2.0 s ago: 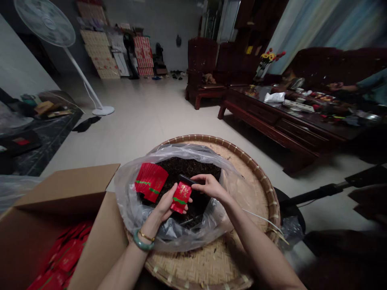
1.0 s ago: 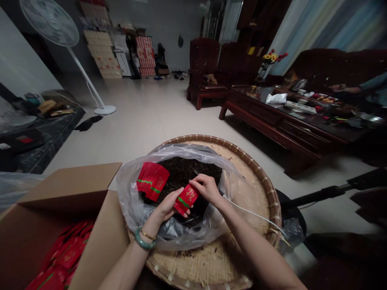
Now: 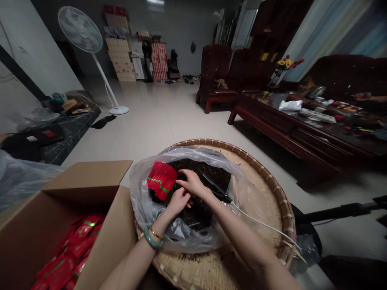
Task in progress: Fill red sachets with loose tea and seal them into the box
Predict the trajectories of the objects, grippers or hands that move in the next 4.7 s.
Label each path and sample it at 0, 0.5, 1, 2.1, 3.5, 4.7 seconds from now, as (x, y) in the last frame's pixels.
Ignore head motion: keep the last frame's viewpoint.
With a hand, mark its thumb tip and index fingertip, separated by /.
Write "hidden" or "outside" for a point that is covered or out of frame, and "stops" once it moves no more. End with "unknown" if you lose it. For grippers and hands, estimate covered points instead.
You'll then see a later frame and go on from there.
red tea sachet: hidden (164, 188) (164, 184) (192, 191) (192, 193) (181, 184)
left hand: (193, 193)/(192, 193) (189, 192)/(188, 187) (189, 191)/(187, 185) (191, 190)/(190, 184) (189, 198)/(194, 186) (184, 188)/(180, 180)
right hand: (178, 181)/(177, 173) (169, 181)/(171, 176) (175, 176)/(173, 171) (201, 186)/(199, 189) (204, 179)/(190, 194) (193, 197)/(193, 191)

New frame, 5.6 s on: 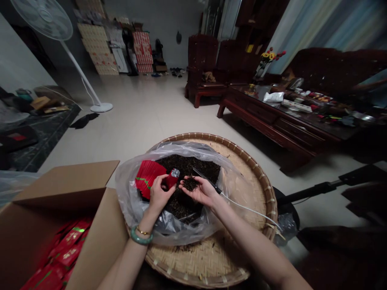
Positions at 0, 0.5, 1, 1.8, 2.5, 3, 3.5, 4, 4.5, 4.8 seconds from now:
handful of loose tea: (190, 184) (195, 173) (191, 175) (188, 174) (187, 174) hidden hidden hidden hidden hidden
left hand: (173, 184)/(169, 176) (174, 187)/(173, 179) (174, 188)/(174, 180) (176, 188)/(174, 180) (176, 189)/(174, 180) (176, 188)/(174, 180) (177, 186)/(171, 178) (178, 187)/(170, 178) (181, 191)/(173, 179) (181, 190)/(172, 179)
right hand: (192, 178)/(186, 177) (194, 165)/(190, 169) (187, 167)/(185, 171) (184, 170)/(182, 167) (190, 180)/(182, 177) (186, 178)/(181, 179) (191, 188)/(187, 183) (183, 180)/(180, 178) (180, 178)/(176, 179) (188, 178)/(185, 174)

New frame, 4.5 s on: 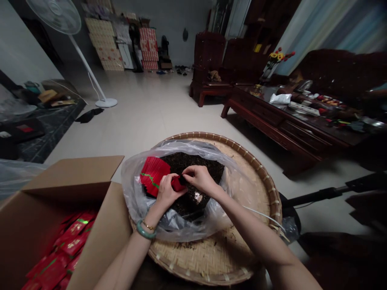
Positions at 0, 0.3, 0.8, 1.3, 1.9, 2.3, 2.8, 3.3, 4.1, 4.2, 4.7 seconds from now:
red tea sachet: (178, 184) (176, 184) (183, 178) (189, 182) (185, 179) (186, 191) (184, 195) (181, 195) (179, 191) (179, 191) (181, 194)
black handheld heat sealer: (211, 184) (211, 184) (211, 184) (211, 184) (211, 184) (211, 184) (211, 184) (211, 184) (209, 168) (208, 170) (195, 187)
left hand: (185, 189)/(178, 177) (185, 187)/(176, 176) (188, 194)/(183, 175) (188, 197)/(187, 189) (188, 193)/(186, 188) (184, 184)/(184, 182) (183, 182)/(181, 186) (188, 192)/(186, 186) (187, 189)/(185, 185) (187, 189)/(185, 185) (189, 196)/(187, 190)
right hand: (185, 176)/(181, 176) (193, 176)/(190, 172) (193, 174)/(192, 177) (192, 178)/(195, 181) (192, 173)/(192, 167) (186, 183)/(186, 183) (183, 182)/(187, 185) (182, 183)/(182, 183) (209, 175)/(208, 163) (205, 178)/(204, 166) (189, 185)/(185, 183)

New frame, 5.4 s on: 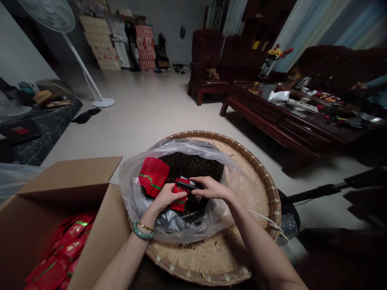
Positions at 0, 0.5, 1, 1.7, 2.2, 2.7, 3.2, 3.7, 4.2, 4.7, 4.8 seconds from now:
red tea sachet: (180, 196) (180, 196) (181, 194) (180, 197) (180, 198) (181, 195) (182, 200) (202, 185) (17, 240) hidden hidden
black handheld heat sealer: (192, 186) (193, 183) (195, 179) (192, 182) (193, 184) (206, 174) (209, 182) stops
left hand: (188, 194)/(186, 190) (188, 194)/(186, 191) (188, 194)/(186, 193) (188, 196)/(186, 195) (189, 196)/(187, 194) (188, 195)/(187, 194) (189, 200)/(185, 199) (179, 178)/(184, 187) (184, 185)/(184, 183) (185, 189)/(184, 181) (186, 190)/(186, 184)
right hand: (192, 193)/(187, 181) (192, 188)/(187, 180) (195, 183)/(191, 177) (192, 186)/(188, 180) (192, 188)/(188, 181) (204, 177)/(203, 168) (182, 183)/(183, 187) (203, 176)/(207, 178) (165, 178)/(163, 170) (161, 178)/(160, 173) (164, 175)/(162, 174)

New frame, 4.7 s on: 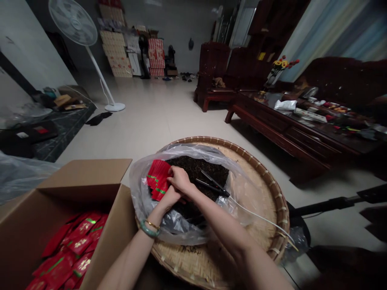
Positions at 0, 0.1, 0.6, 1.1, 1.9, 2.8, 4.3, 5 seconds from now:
red tea sachet: (162, 187) (162, 186) (189, 184) (187, 185) (189, 186) (189, 186) (193, 186) (193, 188)
left hand: (191, 191)/(190, 184) (192, 193)/(192, 187) (188, 185)/(190, 179) (190, 186)/(190, 183) (187, 184)/(189, 179) (182, 179)/(186, 176) (187, 180)/(190, 177) (193, 192)/(194, 179)
right hand: (168, 179)/(168, 175) (171, 177)/(169, 175) (199, 178)/(198, 175) (196, 181)/(193, 174) (194, 185)/(189, 185) (197, 175)/(187, 184) (201, 176)/(196, 182) (203, 178)/(193, 187)

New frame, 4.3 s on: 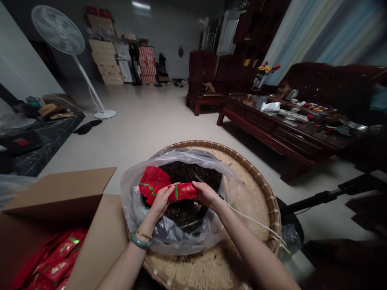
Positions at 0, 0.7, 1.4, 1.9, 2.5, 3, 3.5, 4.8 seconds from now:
red tea sachet: (183, 192) (183, 194) (166, 184) (167, 185) (167, 185) (167, 184) (167, 185) (182, 195)
handful of loose tea: hidden hidden hidden (183, 208) (187, 197) (189, 196) (193, 194) (190, 188)
left hand: (176, 186)/(180, 183) (183, 198)/(184, 185) (173, 187)/(164, 179) (174, 187)/(165, 180) (174, 187)/(165, 180) (174, 187)/(165, 180) (174, 187)/(166, 180) (187, 200)/(183, 187)
right hand: (191, 181)/(185, 187) (191, 183)/(183, 193) (179, 224)/(169, 204) (183, 212)/(177, 207) (192, 185)/(185, 188) (191, 187)/(183, 189) (192, 188)/(187, 186) (201, 179)/(189, 177)

